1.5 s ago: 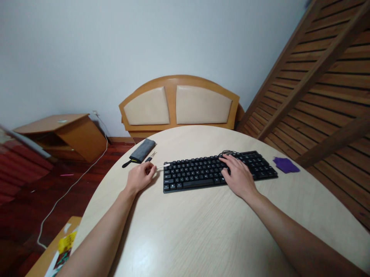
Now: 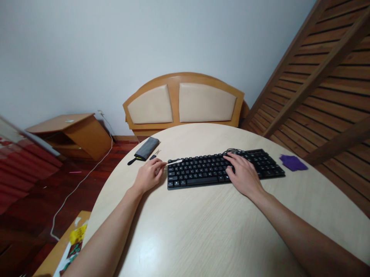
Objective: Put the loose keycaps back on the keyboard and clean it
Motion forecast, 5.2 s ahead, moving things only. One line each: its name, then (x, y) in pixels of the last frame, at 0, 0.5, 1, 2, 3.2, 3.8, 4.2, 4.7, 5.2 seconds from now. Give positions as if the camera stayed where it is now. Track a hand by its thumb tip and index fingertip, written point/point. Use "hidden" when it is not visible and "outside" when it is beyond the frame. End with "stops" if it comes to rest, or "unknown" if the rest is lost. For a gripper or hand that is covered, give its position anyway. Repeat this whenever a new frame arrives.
black keyboard: (224, 169) (223, 171) (222, 173) (222, 173) (221, 173) (221, 173) (220, 174) (211, 178) (205, 184)
thin white cleaning brush: (172, 163) (174, 161) (180, 163) (173, 163) (158, 163) (180, 163) (180, 163) (188, 166) (198, 171)
left hand: (163, 168)/(167, 166) (164, 165)/(167, 165) (167, 168)/(174, 166) (165, 164)/(165, 166) (156, 161)/(153, 166) (165, 168)/(171, 166) (166, 167)/(173, 164) (173, 169)/(180, 168) (179, 175)/(191, 171)
right hand: (229, 166)/(223, 157) (223, 169)/(221, 160) (220, 172)/(219, 163) (220, 171)/(219, 163) (221, 171)/(219, 163) (221, 171)/(219, 163) (220, 171)/(219, 163) (215, 178)/(210, 167) (209, 186)/(206, 180)

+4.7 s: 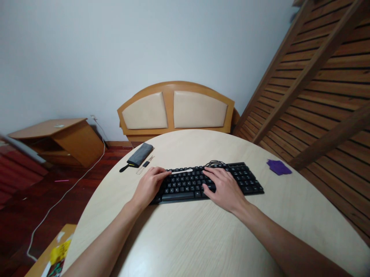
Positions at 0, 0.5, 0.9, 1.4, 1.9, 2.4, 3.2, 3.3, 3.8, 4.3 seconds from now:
black keyboard: (202, 183) (197, 190) (195, 189) (193, 189) (192, 187) (198, 184) stops
thin white cleaning brush: (180, 172) (190, 177) (192, 177) (195, 177) (198, 175) (203, 172) (194, 170) (191, 171) (204, 171) (220, 171)
left hand: (165, 175)/(172, 174) (170, 182)/(183, 177) (174, 182)/(182, 180) (174, 183)/(187, 180) (174, 181)/(189, 177) (186, 174)/(191, 175) (177, 171)/(185, 172) (174, 170)/(181, 172) (186, 174)/(195, 172) (201, 173)/(210, 172)
right hand: (206, 183)/(202, 173) (200, 191)/(197, 186) (195, 208)/(187, 198) (213, 175)/(210, 170) (221, 172)/(214, 170) (227, 171)/(220, 167) (233, 171)/(226, 168) (235, 172)/(226, 168) (238, 172)/(227, 167) (241, 169)/(232, 165)

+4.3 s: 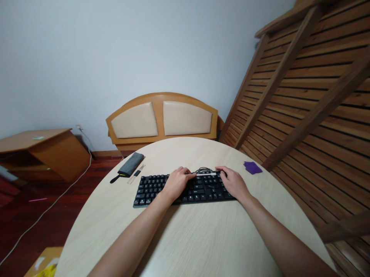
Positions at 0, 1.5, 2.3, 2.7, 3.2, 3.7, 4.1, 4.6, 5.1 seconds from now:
thin white cleaning brush: (205, 175) (170, 176) (137, 180) (133, 179) (137, 179) (145, 178) (157, 178) (165, 178) (178, 177)
left hand: (189, 178)/(196, 176) (160, 176)/(158, 181) (122, 184)/(128, 180) (118, 183)/(123, 181) (124, 184)/(128, 181) (131, 186)/(139, 180) (139, 184)/(148, 180) (149, 182)/(157, 179) (161, 181)/(170, 178)

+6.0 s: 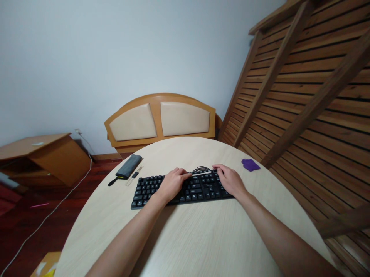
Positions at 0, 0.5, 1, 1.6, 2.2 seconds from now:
thin white cleaning brush: (200, 174) (205, 177) (196, 178) (181, 181) (163, 184)
left hand: (184, 178)/(192, 176) (190, 181)/(197, 178) (179, 183)/(188, 180) (161, 187)/(173, 182) (144, 190)/(155, 185)

